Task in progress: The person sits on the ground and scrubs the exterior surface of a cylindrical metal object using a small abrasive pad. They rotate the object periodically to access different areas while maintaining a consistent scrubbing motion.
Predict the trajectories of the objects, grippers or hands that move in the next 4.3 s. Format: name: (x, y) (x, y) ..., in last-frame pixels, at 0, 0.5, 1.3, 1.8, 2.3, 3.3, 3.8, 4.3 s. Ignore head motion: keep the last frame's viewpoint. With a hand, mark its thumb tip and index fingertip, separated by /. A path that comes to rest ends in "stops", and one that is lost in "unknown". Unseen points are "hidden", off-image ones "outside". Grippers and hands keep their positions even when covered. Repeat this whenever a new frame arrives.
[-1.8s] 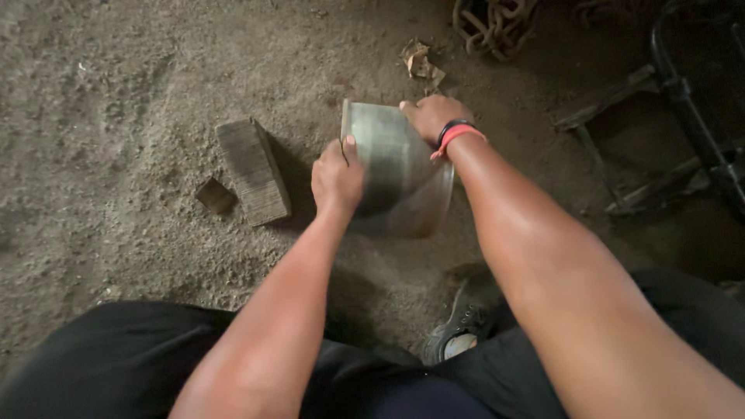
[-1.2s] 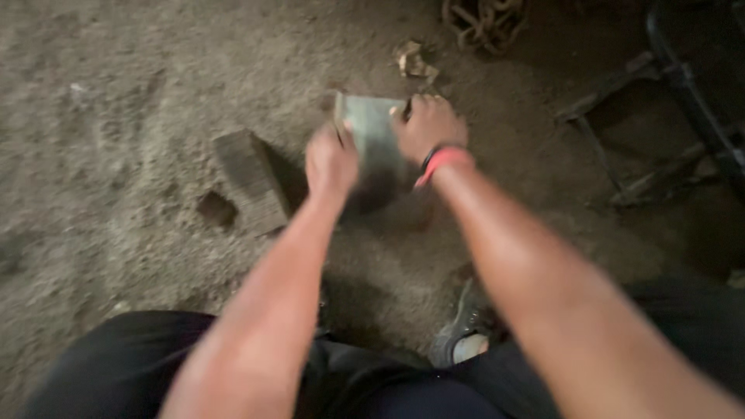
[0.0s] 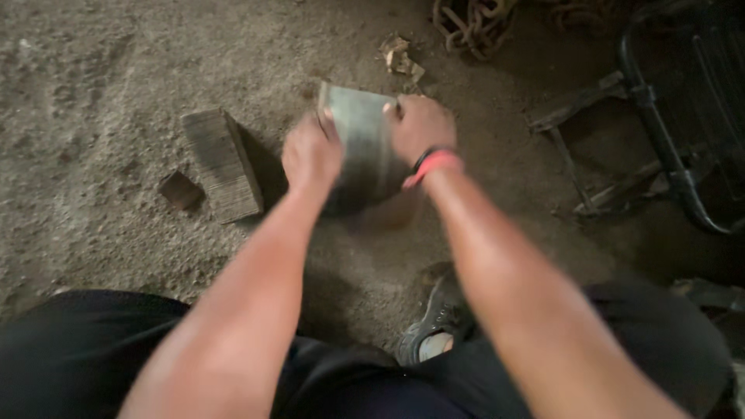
cylindrical metal pot: (372, 156) (369, 144) (365, 135) (375, 137) (371, 158) (372, 142) (372, 158) (378, 130)
small dark abrasive pad: (403, 113) (399, 119) (396, 121) (410, 142) (410, 137) (409, 127) (405, 153) (401, 178)
left hand: (328, 113)/(321, 128) (333, 92)/(328, 109) (329, 75)/(324, 90) (333, 71)/(329, 91) (327, 114)/(325, 128) (329, 88)/(326, 105) (327, 119)/(324, 135) (335, 71)/(329, 89)
right hand: (389, 112)/(399, 112) (386, 113)/(406, 92) (384, 123)/(399, 98) (388, 150)/(411, 118) (392, 94)/(402, 108) (395, 125)/(406, 108) (400, 102)/(406, 109) (378, 195)/(399, 159)

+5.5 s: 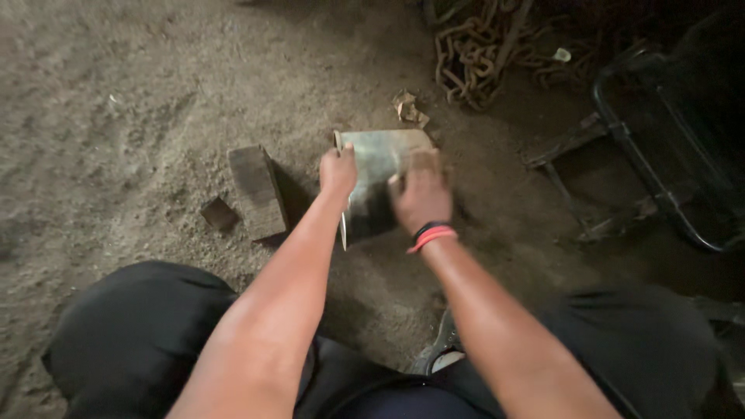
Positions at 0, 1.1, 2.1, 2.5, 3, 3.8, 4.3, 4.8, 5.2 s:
cylindrical metal pot: (384, 184) (389, 196) (393, 200) (389, 194) stops
small dark abrasive pad: hidden hidden hidden hidden (406, 184) (439, 158) (464, 139) (483, 106) (425, 160)
left hand: (350, 144)/(350, 157) (351, 181)/(359, 199) (355, 170)/(354, 186) (351, 159)/(355, 175) stops
right hand: (393, 181)/(410, 152) (401, 207)/(417, 177) (428, 192)/(438, 165) (402, 192)/(404, 166) (395, 198)/(406, 165) (408, 174)/(420, 149) (444, 138)/(466, 106) (466, 131)/(496, 100) (417, 169)/(427, 138)

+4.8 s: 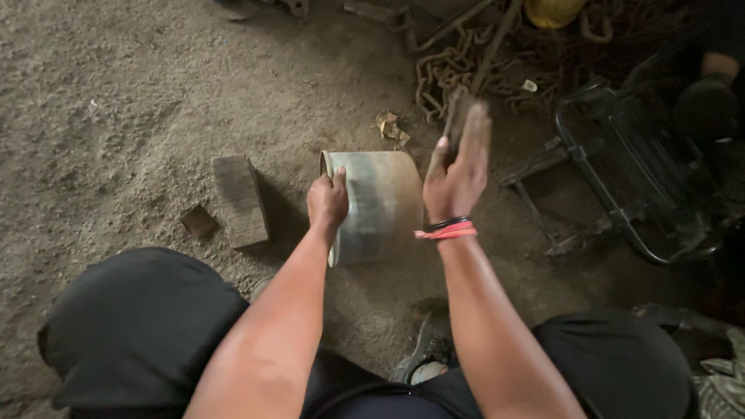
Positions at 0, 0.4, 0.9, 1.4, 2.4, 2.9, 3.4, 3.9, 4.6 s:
cylindrical metal pot: (372, 206) (371, 204) (372, 201) (372, 196) (373, 190) (372, 206) (362, 206) (366, 209) (372, 210)
small dark abrasive pad: (459, 122) (406, 170) (394, 181) (386, 164) (400, 168) hidden hidden hidden hidden
left hand: (340, 167)/(337, 182) (340, 168)/(335, 184) (343, 168)/(333, 178) (366, 177)/(343, 158) (358, 163)/(343, 172) (328, 171)/(336, 189) (325, 172)/(330, 191) (327, 176)/(333, 194) (325, 178)/(337, 194)
right hand: (443, 144)/(470, 118) (398, 179)/(408, 150) (379, 204)/(389, 181) (383, 172)/(387, 159) (392, 161)/(399, 145) (367, 185)/(374, 168) (381, 181)/(384, 169) (390, 174)/(393, 159) (345, 189)/(345, 174)

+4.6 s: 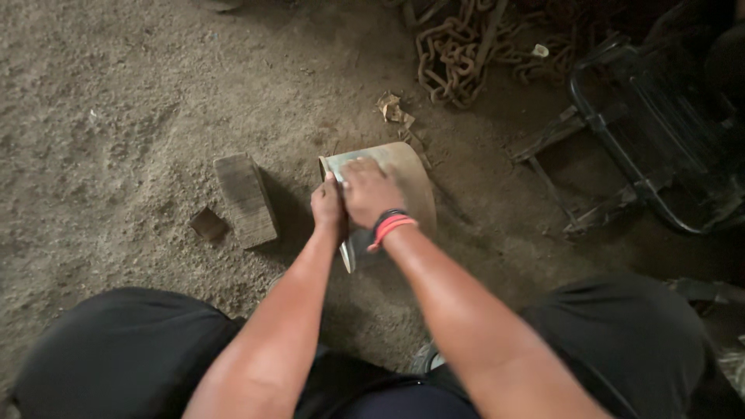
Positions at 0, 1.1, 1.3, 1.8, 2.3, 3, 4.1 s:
right hand: (349, 186)/(348, 170) (399, 184)/(404, 163) (364, 212)/(356, 184) (360, 215)/(350, 193) (362, 217)/(352, 194) (406, 192)/(408, 173) (376, 205)/(373, 180)

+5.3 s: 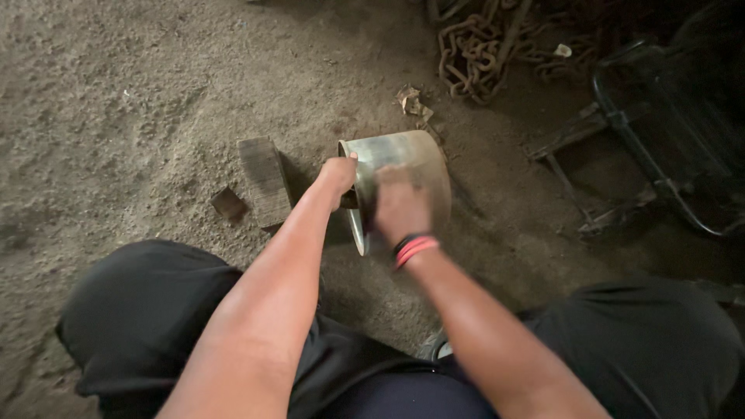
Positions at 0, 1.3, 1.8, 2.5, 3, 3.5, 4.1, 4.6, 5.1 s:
right hand: (385, 194)/(386, 172) (389, 189)/(388, 164) (394, 190)/(395, 164) (368, 206)/(365, 179) (374, 197)/(368, 177) (374, 199)/(369, 174) (391, 188)/(392, 161) (399, 189)/(400, 165) (404, 190)/(408, 169)

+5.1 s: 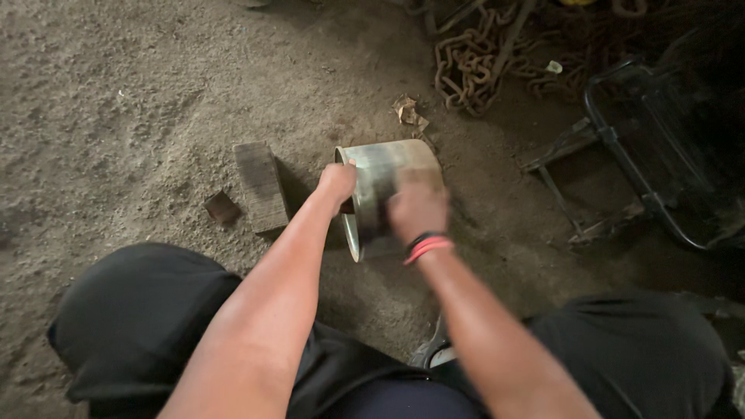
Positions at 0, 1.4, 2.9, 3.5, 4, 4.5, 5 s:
left hand: (353, 160)/(349, 174) (355, 158)/(351, 172) (353, 157)/(348, 172) (354, 160)/(349, 172) (366, 170)/(353, 178) stops
right hand: (402, 199)/(406, 179) (377, 228)/(374, 187) (378, 218)/(376, 188) (424, 199)/(431, 171) stops

